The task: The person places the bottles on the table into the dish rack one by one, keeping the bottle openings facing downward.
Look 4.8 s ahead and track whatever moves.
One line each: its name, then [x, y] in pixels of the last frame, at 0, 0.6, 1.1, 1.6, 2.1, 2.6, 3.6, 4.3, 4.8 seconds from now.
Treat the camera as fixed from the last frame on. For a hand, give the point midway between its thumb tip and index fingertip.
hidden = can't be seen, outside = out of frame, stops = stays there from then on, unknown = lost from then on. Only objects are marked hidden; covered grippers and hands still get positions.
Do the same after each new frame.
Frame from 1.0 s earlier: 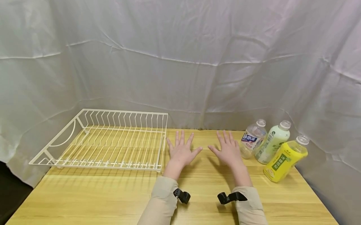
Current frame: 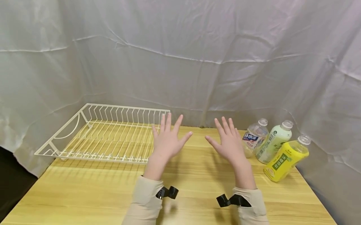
white wire dish rack: [114, 135] [114, 135] [114, 135] [114, 135] [117, 136] [129, 137] [161, 139] [180, 139] [189, 138]
left hand: [188, 123] [151, 122] [127, 127] [98, 128] [82, 130] [85, 131] [120, 138] [145, 141] unknown
right hand: [213, 128] [192, 133] [168, 149] [159, 158] [162, 158] [176, 159] [210, 157] [228, 154] [238, 152]

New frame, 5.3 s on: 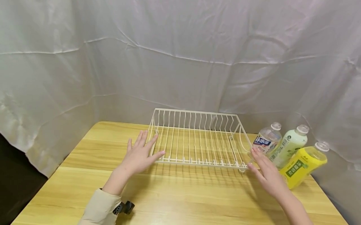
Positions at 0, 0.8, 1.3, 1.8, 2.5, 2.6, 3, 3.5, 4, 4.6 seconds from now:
yellow-label plastic bottle: [302, 166] [302, 166] [302, 166] [302, 166] [301, 166] [301, 166] [301, 165] [297, 161] [290, 151] [260, 134]
right hand: [251, 156] [302, 155] [314, 172] [308, 177] [291, 182] [291, 181] [291, 181] [293, 176] [294, 164] [274, 144]

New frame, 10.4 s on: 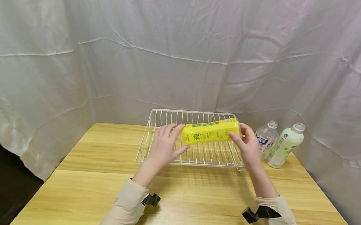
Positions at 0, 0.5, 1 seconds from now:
left hand: [187, 136] [165, 127] [156, 129]

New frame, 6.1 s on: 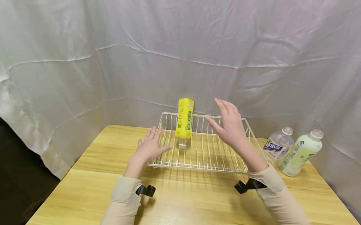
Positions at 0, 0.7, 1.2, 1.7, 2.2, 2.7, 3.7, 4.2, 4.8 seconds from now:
pale green plastic bottle: [301, 154] [301, 154] [301, 154] [301, 154] [301, 154] [301, 153] [312, 151] [319, 146] [305, 141]

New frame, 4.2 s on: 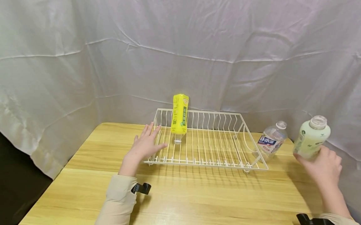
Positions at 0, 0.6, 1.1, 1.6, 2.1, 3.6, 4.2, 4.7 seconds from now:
pale green plastic bottle: [311, 139] [298, 135] [278, 136] [259, 142] [246, 147] [226, 157] [227, 152] [228, 152]
right hand: [306, 152] [311, 146] [300, 146] [283, 149] [270, 152] [250, 157] [258, 149] [257, 150]

